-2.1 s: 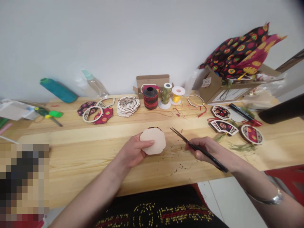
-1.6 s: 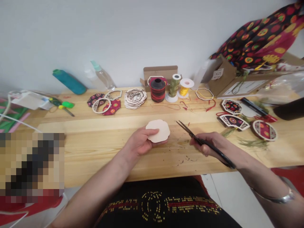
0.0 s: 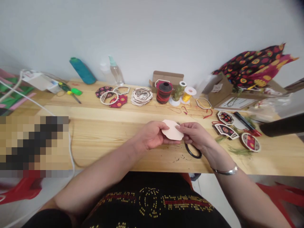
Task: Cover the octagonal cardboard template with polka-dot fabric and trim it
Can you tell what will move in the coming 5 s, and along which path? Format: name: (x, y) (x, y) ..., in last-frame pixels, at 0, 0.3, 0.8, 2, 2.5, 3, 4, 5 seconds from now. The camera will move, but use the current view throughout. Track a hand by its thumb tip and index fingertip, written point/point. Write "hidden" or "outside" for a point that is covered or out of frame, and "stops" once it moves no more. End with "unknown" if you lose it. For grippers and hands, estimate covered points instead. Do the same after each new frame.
octagonal cardboard template: (173, 130) (172, 130) (169, 130) (168, 133) (166, 135) (164, 135) (164, 137) (169, 144)
black scissors: (191, 144) (191, 144) (191, 144) (191, 144) (191, 144) (190, 137) (212, 146) (201, 147)
black polka-dot fabric piece: (170, 132) (170, 132) (169, 133) (168, 135) (166, 133) (164, 133) (164, 135) (169, 142)
left hand: (170, 129)/(177, 123) (170, 131)/(178, 124) (171, 133)/(175, 125) (171, 134)/(173, 126) (171, 135)/(171, 126) (166, 136)/(167, 126) (167, 138)/(166, 129) (171, 146)/(174, 135)
right hand: (176, 127)/(183, 133) (175, 127)/(183, 133) (172, 126)/(182, 132) (174, 130)/(177, 132) (177, 131)/(177, 136) (204, 141)/(195, 137) (198, 154)/(198, 152) (190, 157)/(200, 161)

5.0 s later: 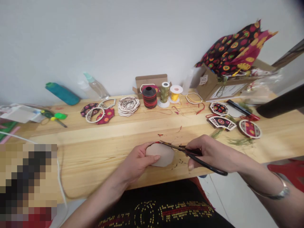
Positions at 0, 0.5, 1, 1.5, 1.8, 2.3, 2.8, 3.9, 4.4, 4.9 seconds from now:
octagonal cardboard template: (160, 155) (161, 156) (162, 157) (163, 158) (164, 159) (165, 160) (165, 161) (136, 129) stops
black scissors: (191, 154) (192, 155) (193, 154) (193, 157) (192, 157) (194, 158) (194, 158) (197, 127) (193, 122) (190, 113)
black polka-dot fabric piece: (160, 152) (160, 154) (162, 155) (163, 156) (164, 157) (165, 158) hidden hidden hidden hidden
left hand: (163, 156)/(165, 143) (163, 158)/(166, 145) (163, 159)/(167, 147) (165, 161)/(170, 147) (166, 161)/(170, 147) (167, 164)/(174, 151) (167, 165)/(175, 155) (140, 128)/(134, 118) stops
right hand: (184, 165)/(197, 166) (190, 163)/(197, 168) (192, 164)/(199, 168) (189, 172)/(204, 162) (189, 169)/(201, 166) (190, 172)/(204, 164) (190, 172)/(205, 165) (197, 125)/(202, 131) (193, 122)/(196, 127) (190, 114)/(196, 116)

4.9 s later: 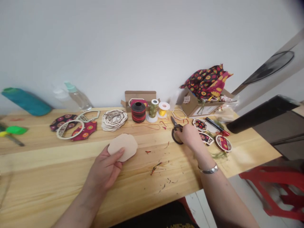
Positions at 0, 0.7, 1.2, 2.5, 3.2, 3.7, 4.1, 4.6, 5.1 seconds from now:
octagonal cardboard template: (123, 148) (122, 147) (122, 147) (123, 147) (129, 152) (132, 152) (139, 146) (141, 148) (143, 149)
black polka-dot fabric piece: hidden hidden hidden hidden (128, 152) (131, 152) (135, 150) (139, 147) (141, 148)
bunch of fabric trimmings: (155, 166) (155, 166) (155, 169) (167, 178) (196, 156) (234, 137) stops
left hand: (128, 146)/(122, 134) (126, 146)/(123, 134) (126, 145)/(121, 135) (127, 148)/(122, 133) (133, 152)/(131, 138) (135, 151)/(134, 141) (143, 146)/(141, 134) (144, 148)/(143, 137) (145, 150)/(145, 137)
right hand: (177, 130)/(182, 132) (164, 144)/(168, 147) (161, 155)/(142, 153) (165, 199)/(169, 159) (196, 151)/(194, 154) (244, 135)/(239, 138) (157, 125)/(154, 132) (145, 141)/(146, 142) (147, 141)/(148, 143)

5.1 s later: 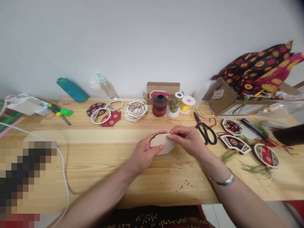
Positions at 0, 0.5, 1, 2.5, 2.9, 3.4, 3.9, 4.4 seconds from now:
octagonal cardboard template: (162, 144) (166, 144) (167, 149) (165, 148) (165, 149) (166, 150) (166, 150) (173, 139)
black polka-dot fabric piece: (161, 142) (165, 145) (166, 150) (164, 150) (163, 151) stops
left hand: (165, 145)/(165, 132) (164, 144)/(165, 133) (163, 149)/(165, 138) (161, 149)/(160, 138) (161, 149)/(160, 139) (154, 143)/(155, 138) (152, 143)/(155, 138) (151, 142)/(154, 136)
right hand: (168, 136)/(169, 138) (170, 134)/(170, 137) (169, 138)/(170, 143) (168, 137)/(167, 140) (163, 150)/(162, 134) (164, 161)/(162, 144) (168, 161)/(160, 139) (175, 148)/(171, 126)

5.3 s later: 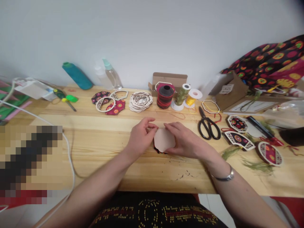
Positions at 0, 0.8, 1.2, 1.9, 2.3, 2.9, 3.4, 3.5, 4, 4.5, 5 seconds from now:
octagonal cardboard template: (165, 140) (167, 140) (167, 136) (166, 140) (165, 140) (163, 141) (163, 140) (163, 139) (171, 130) (183, 117) (182, 117)
left hand: (157, 129)/(155, 121) (167, 151)/(167, 123) (165, 144)/(166, 118) (163, 147)/(168, 123) (163, 136)/(163, 117) (147, 122)/(148, 112) (147, 122)/(148, 112) (146, 122)/(148, 111) (144, 121)/(146, 111) (155, 132)/(160, 121) (163, 146)/(177, 146)
right hand: (166, 151)/(162, 126) (180, 131)/(174, 131) (180, 132)/(173, 132) (180, 132)/(173, 131) (180, 131)/(173, 132) (165, 152)/(160, 131) (167, 150)/(159, 129) (167, 149)/(161, 126) (172, 139)/(170, 117) (182, 126)/(187, 104) (181, 127)/(185, 104)

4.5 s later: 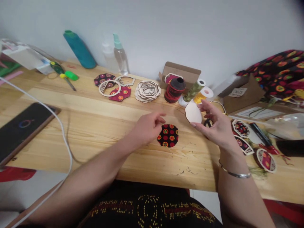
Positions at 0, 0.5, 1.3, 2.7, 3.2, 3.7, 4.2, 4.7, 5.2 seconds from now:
octagonal cardboard template: (194, 113) (192, 114) (172, 133) (170, 135) (170, 136) (170, 135) (170, 136) (174, 136) (174, 136)
left hand: (161, 125)/(168, 115) (166, 140)/(181, 142) (154, 112)/(160, 106) (156, 114)/(162, 109) (156, 114)/(163, 109) (157, 114)/(163, 109) (157, 115)/(165, 110) (170, 138)/(175, 133) (172, 147)/(172, 125)
right hand: (191, 122)/(199, 100) (190, 123)/(198, 100) (172, 143)/(171, 117) (171, 145)/(168, 121) (172, 144)/(167, 122) (172, 145)/(166, 122) (176, 138)/(174, 115) (198, 142)/(189, 134) (195, 154)/(183, 143)

